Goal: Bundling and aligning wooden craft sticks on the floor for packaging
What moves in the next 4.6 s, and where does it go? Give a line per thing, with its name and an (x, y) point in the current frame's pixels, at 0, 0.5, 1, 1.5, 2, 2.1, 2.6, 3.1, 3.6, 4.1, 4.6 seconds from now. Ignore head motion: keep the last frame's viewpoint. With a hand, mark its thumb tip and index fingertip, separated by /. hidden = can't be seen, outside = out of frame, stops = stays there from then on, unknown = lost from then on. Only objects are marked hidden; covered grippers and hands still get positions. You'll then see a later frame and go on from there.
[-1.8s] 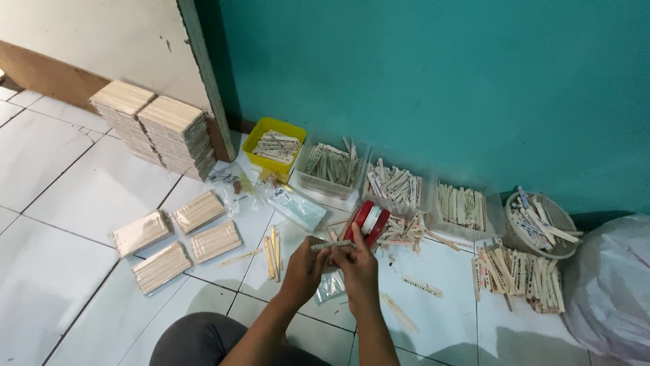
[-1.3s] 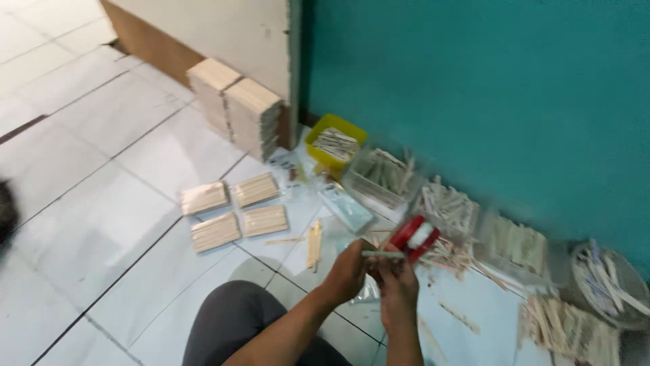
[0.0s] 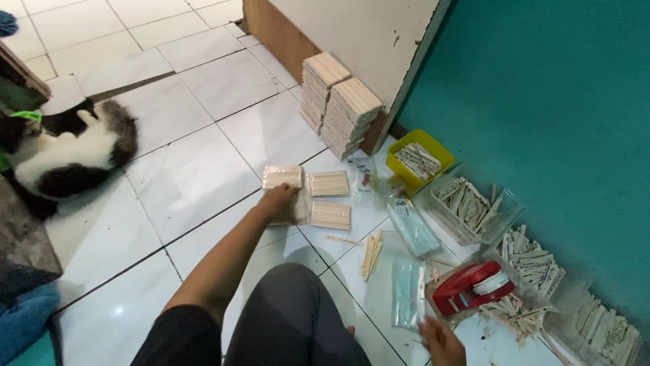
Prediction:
plastic-wrapped pack of craft sticks: (289, 206) (285, 210) (277, 201) stops
bundle of wooden craft sticks: hidden hidden hidden hidden hidden hidden hidden outside outside (451, 358) (450, 358)
left hand: (300, 222)/(303, 188) (297, 225)/(303, 194) (395, 246)/(407, 215) (437, 312)/(447, 292) (443, 303)/(450, 289) (442, 303)/(451, 291) (442, 303)/(450, 291) (438, 304)/(447, 297) (437, 306)/(445, 297) (433, 328)/(444, 321) outside/(436, 364)
right hand: (423, 321)/(425, 317) outside outside outside outside outside/(491, 365) outside outside outside outside/(467, 364) outside

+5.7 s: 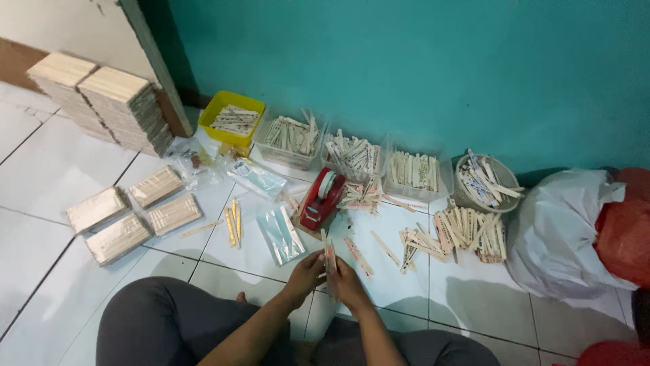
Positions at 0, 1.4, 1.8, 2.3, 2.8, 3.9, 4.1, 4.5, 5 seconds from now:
bundle of wooden craft sticks: (330, 264) (320, 250) (318, 247) (318, 265) (315, 255) (315, 254) (314, 250) (309, 257) (292, 251)
left hand: (325, 256)/(328, 249) (320, 248)/(327, 252) (318, 248)/(323, 245) (304, 242)/(312, 247) (310, 251)/(319, 259) (312, 248)/(320, 256) (311, 250)/(319, 257) (306, 248)/(313, 244) (278, 231)/(287, 231)
right hand: (329, 262)/(323, 258) (323, 263)/(320, 265) (327, 261)/(325, 255) (341, 256)/(336, 258) (324, 266)/(322, 256) (323, 263)/(323, 254) (322, 262)/(322, 253) (317, 265)/(318, 249) (307, 275)/(303, 272)

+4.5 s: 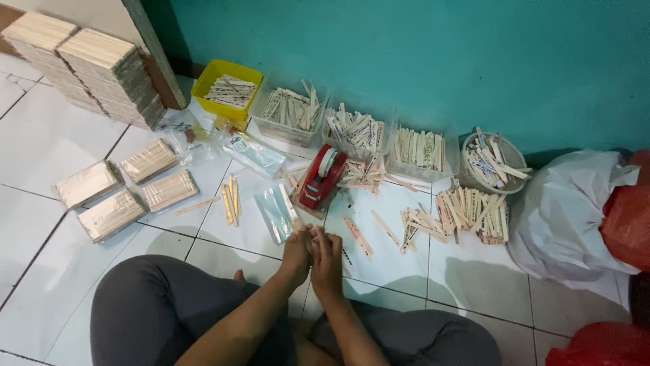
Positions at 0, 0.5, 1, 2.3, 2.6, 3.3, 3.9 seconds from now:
bundle of wooden craft sticks: (308, 237) (290, 230) (303, 230) (318, 250) (313, 250) (282, 219) (284, 219)
craft stick with dark print: hidden (336, 247) (336, 247) (336, 247) (336, 247) (336, 247) (325, 238)
left hand: (304, 227)/(312, 223) (276, 209)/(285, 209) (297, 214)/(309, 218) (320, 232)/(324, 252) (323, 231)/(328, 243) (277, 205)/(288, 210) (275, 205)/(289, 209)
right hand: (316, 245)/(317, 229) (305, 254)/(301, 251) (315, 246)/(316, 225) (302, 275)/(326, 215) (296, 274)/(328, 212) (295, 287)/(300, 285) (335, 253)/(338, 249)

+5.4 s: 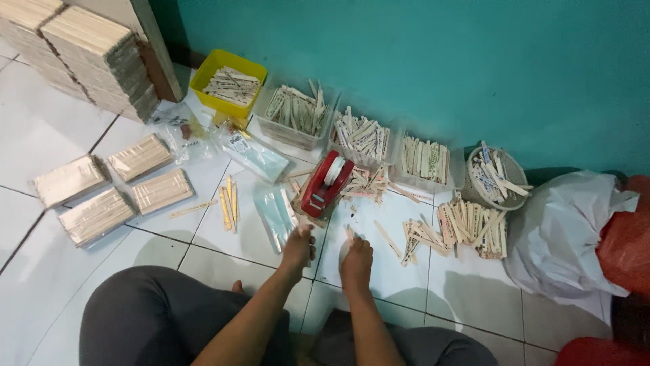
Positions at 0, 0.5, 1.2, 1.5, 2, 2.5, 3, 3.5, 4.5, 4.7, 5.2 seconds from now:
bundle of wooden craft sticks: (305, 242) (319, 245) (318, 244) (320, 259) (317, 255) (315, 246) (316, 246) (314, 247) (318, 247) (312, 244) (322, 248)
craft stick with red print: (350, 235) (325, 241) hidden hidden hidden hidden hidden hidden hidden hidden hidden
small handful of craft sticks: (412, 242) (412, 242) (412, 242) (412, 242) (412, 242) (412, 242) (412, 231) (356, 251) (350, 253) (338, 253) (345, 243)
left hand: (305, 226)/(313, 231) (319, 238)/(327, 245) (327, 237)/(329, 237) (331, 241)/(329, 247) (328, 252)/(328, 247) (323, 236)/(324, 241) (323, 233)/(327, 238) (321, 235)/(321, 240) (323, 230)/(330, 233) (315, 225)/(323, 229) (326, 231)/(333, 233)
right hand: (352, 248)/(355, 242) (326, 249)/(326, 244) (330, 251)/(322, 243) (309, 296)/(341, 225) (329, 276)/(348, 224) (379, 245)/(378, 237) (404, 243)/(410, 245) (357, 256)/(350, 244) (343, 262)/(338, 248) (335, 268)/(333, 262) (348, 239)/(343, 237)

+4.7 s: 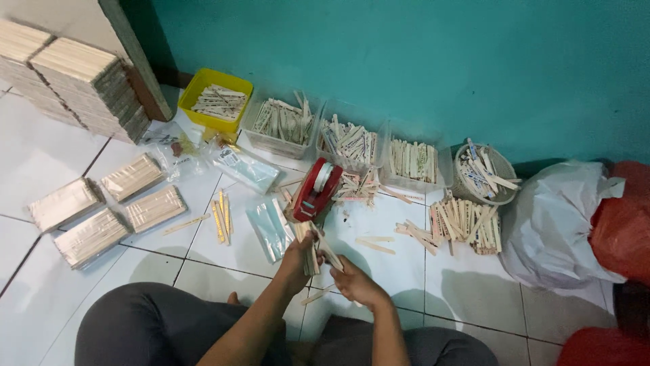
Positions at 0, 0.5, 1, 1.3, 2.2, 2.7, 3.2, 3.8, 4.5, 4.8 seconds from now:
bundle of wooden craft sticks: (307, 248) (316, 251) (320, 247) (314, 245) (310, 248) (309, 248) (316, 257) (313, 257) (322, 277) (322, 278)
left hand: (308, 229)/(317, 232) (320, 233)/(327, 236) (323, 239)/(327, 242) (314, 238)/(320, 244) (317, 242)/(321, 245) (324, 237)/(320, 237) (328, 252)/(327, 251) (327, 247)/(324, 249) (335, 268)/(333, 275) (330, 273)/(336, 275)
right hand: (331, 270)/(329, 265) (341, 241)/(337, 239) (331, 245)/(326, 236) (328, 250)/(331, 236) (318, 252)/(319, 243) (317, 268)/(327, 239) (303, 292)/(336, 226) (294, 302)/(334, 227) (318, 248)/(321, 242) (320, 248)/(321, 244)

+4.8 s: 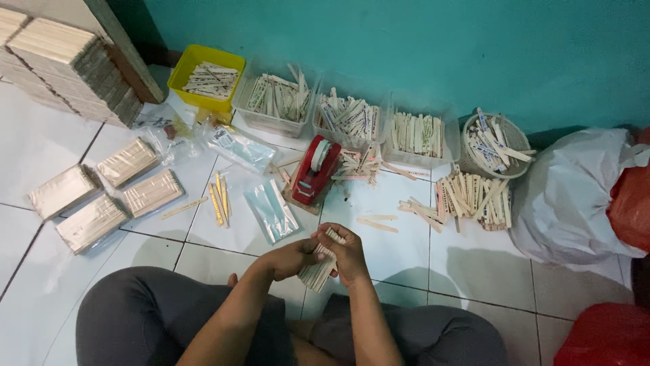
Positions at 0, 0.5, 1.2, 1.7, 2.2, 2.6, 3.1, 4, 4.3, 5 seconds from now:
bundle of wooden craft sticks: (321, 261) (290, 225) (296, 226) (296, 224) (299, 225) (300, 225) (302, 227) (302, 226) (304, 229) (318, 233)
few wooden craft sticks: (377, 222) (377, 222) (368, 221) (402, 206) (415, 206) (379, 209) (373, 214) (375, 211) (372, 209) (328, 227)
left hand: (329, 257)/(336, 257) (304, 225)/(299, 217) (308, 221)/(302, 214) (306, 219)/(303, 214) (310, 220)/(305, 216) (312, 220)/(307, 215) (314, 222)/(307, 215) (316, 221)/(308, 214) (318, 226)/(311, 220) (328, 229)/(323, 221)
right hand: (318, 231)/(320, 227) (324, 263)/(319, 252) (369, 225)/(373, 224) (398, 216)/(393, 215) (418, 215)/(421, 210) (381, 219)/(378, 213) (375, 224)/(378, 209) (377, 226)/(380, 210) (375, 225)/(376, 211) (333, 234)/(330, 219)

